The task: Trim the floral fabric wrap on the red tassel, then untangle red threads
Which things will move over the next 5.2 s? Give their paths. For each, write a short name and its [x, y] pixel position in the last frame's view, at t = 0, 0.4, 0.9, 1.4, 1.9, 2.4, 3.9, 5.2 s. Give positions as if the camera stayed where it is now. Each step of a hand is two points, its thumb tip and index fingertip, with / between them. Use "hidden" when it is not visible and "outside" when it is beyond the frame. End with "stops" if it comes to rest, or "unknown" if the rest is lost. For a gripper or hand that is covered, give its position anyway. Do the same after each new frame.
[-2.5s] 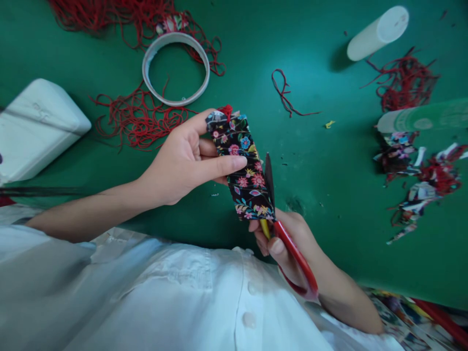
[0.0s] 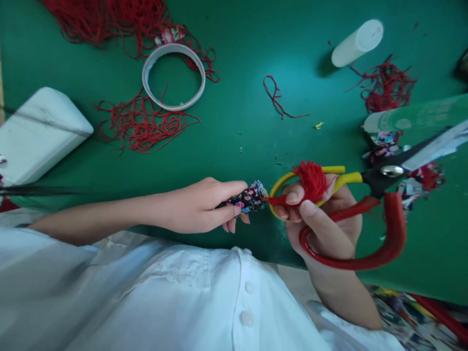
floral fabric piece with red tassel: [247, 198] [245, 190] [230, 167] [232, 161] [236, 172] [236, 182] [241, 184] [240, 188]
scissors with red and yellow handles: [382, 177] [326, 217] [317, 206] [282, 211] [277, 217] [276, 219] stops
left hand: [243, 209]/[244, 218] [246, 189]/[239, 197] [244, 170]/[247, 165] [241, 167]/[250, 167] [253, 187]/[252, 187] [254, 200]/[255, 200] [256, 205]/[245, 202] [254, 205]/[236, 209]
right hand: [297, 198]/[316, 202] [259, 256]/[274, 252] [264, 248]/[266, 232] [302, 273]/[255, 228] [309, 271]/[259, 230] [307, 279]/[258, 236] [320, 273]/[265, 251] [334, 286]/[266, 252]

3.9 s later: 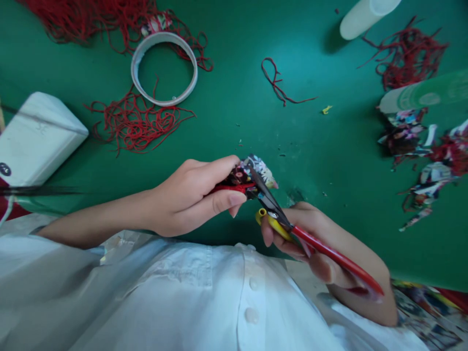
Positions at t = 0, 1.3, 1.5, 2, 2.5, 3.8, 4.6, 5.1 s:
floral fabric piece with red tassel: [238, 179] [238, 184] [237, 184] [238, 186] [239, 187] [238, 189] [239, 181] [236, 180]
scissors with red and yellow handles: [281, 218] [279, 218] [278, 218] [278, 219] [277, 218] [287, 196] [273, 211] [271, 210]
left hand: [255, 202]/[245, 198] [253, 202]/[235, 206] [251, 202]/[236, 207] [249, 202]/[239, 206] [249, 202]/[236, 208] [257, 206]/[239, 208] [254, 204]/[245, 200] [253, 197]/[239, 206]
right hand: [327, 273]/[269, 248] [344, 289]/[271, 249] [330, 280]/[270, 247] [363, 299]/[272, 251] [367, 298]/[273, 252] [343, 239]/[282, 232] [313, 260]/[258, 234] [295, 256]/[263, 235]

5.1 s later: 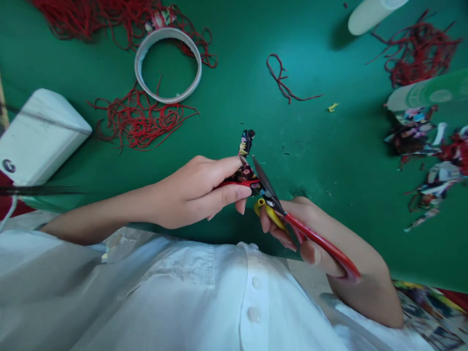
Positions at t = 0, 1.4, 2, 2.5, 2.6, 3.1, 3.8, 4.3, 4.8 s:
floral fabric piece with red tassel: [241, 178] [217, 181] [219, 168] [236, 173] [241, 176] [274, 178] [274, 184] [270, 183] [269, 185]
scissors with red and yellow handles: [278, 209] [279, 239] stops
small floral fabric offcut: [247, 142] [246, 149] [403, 145] [379, 146] [375, 146] stops
left hand: [258, 196]/[243, 205] [249, 148]/[238, 149] [228, 128]/[259, 115] [241, 142]/[246, 121] [248, 151]/[241, 135] [248, 153]/[233, 164] [253, 182]/[238, 190] [245, 175]/[240, 183] [251, 179]/[221, 193]
right hand: [302, 256]/[267, 235] [244, 183]/[243, 159] [382, 126]/[362, 143] [307, 161]/[306, 155] [256, 200]/[263, 184] [347, 182]/[312, 199] [351, 176]/[319, 192] [341, 184]/[309, 196] [352, 181]/[307, 195]

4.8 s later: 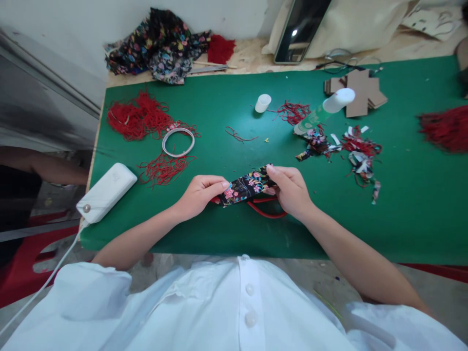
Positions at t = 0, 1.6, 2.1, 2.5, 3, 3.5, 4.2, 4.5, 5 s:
floral fabric piece with red tassel: [246, 186] [213, 27] [208, 45] stops
scissors with red and yellow handles: [252, 203] [263, 198] [265, 194] [262, 193] [253, 196] [245, 196] [245, 196] [245, 195] [243, 191]
white tape ring: [178, 141] [178, 141] [178, 141] [178, 141] [178, 141] [178, 141] [179, 144] [179, 139] [207, 89]
left hand: [231, 182]/[219, 198] [210, 17]/[214, 1] [194, 28]/[201, 30] [183, 37]/[171, 28] [166, 44]/[165, 36] [175, 47]/[160, 24] [197, 136]/[186, 131] [182, 148]/[181, 151] [206, 96]/[207, 100]
right hand: [267, 166]/[270, 187] [280, 165]/[267, 193] [276, 173]/[268, 202] [267, 177]/[267, 202] [250, 183]/[260, 199] [249, 190]/[249, 188] [267, 199]/[253, 190] [262, 197]/[252, 189] [260, 195]/[248, 185]

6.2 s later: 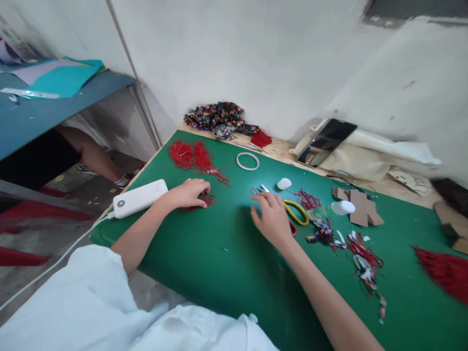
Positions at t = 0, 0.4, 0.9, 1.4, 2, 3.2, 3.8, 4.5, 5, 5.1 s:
scissors with red and yellow handles: [279, 205] [288, 207] stops
single red thread: hidden hidden [230, 190] [248, 191] [226, 192] [227, 198] [226, 205] [226, 205] [225, 207] [227, 200]
left hand: [206, 207]/[207, 196] [207, 201]/[208, 197] [205, 194]/[204, 196] [212, 189]/[211, 186] [224, 192]/[220, 198] [227, 197]/[222, 201] [230, 203]/[223, 209] [230, 203]/[221, 210] [228, 210]/[221, 215] [227, 202]/[219, 207]
right hand: [254, 205]/[249, 198] [222, 198]/[220, 201] [241, 188]/[240, 193] [253, 185]/[254, 190] [233, 190]/[234, 192] [231, 195]/[227, 202] [226, 207]/[224, 215] [228, 206]/[227, 213] [227, 207]/[225, 214] [228, 201]/[225, 206]

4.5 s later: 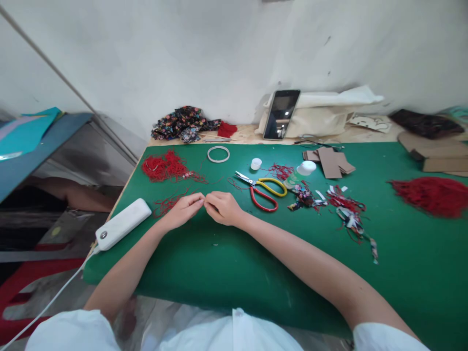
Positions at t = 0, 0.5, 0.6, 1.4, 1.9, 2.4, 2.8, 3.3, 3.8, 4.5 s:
single red thread: [204, 202] [204, 204] [203, 197] [197, 190] [196, 194] [206, 188] [215, 180] [233, 200] [259, 196] [250, 193]
left hand: [206, 199]/[201, 208] [205, 207]/[202, 213] [201, 199]/[196, 206] [192, 183]/[190, 191] [200, 189]/[197, 199] [200, 190]/[197, 199] [194, 184]/[198, 191] [220, 180]/[218, 193] [270, 183]/[256, 200] [252, 185]/[249, 205]
right hand: [205, 202]/[208, 210] [205, 203]/[207, 210] [205, 198]/[205, 203] [200, 190]/[203, 190] [197, 198]/[201, 198] [214, 178]/[220, 180] [229, 168]/[233, 170] [246, 193]/[252, 202] [275, 193]/[271, 200] [255, 191]/[263, 206]

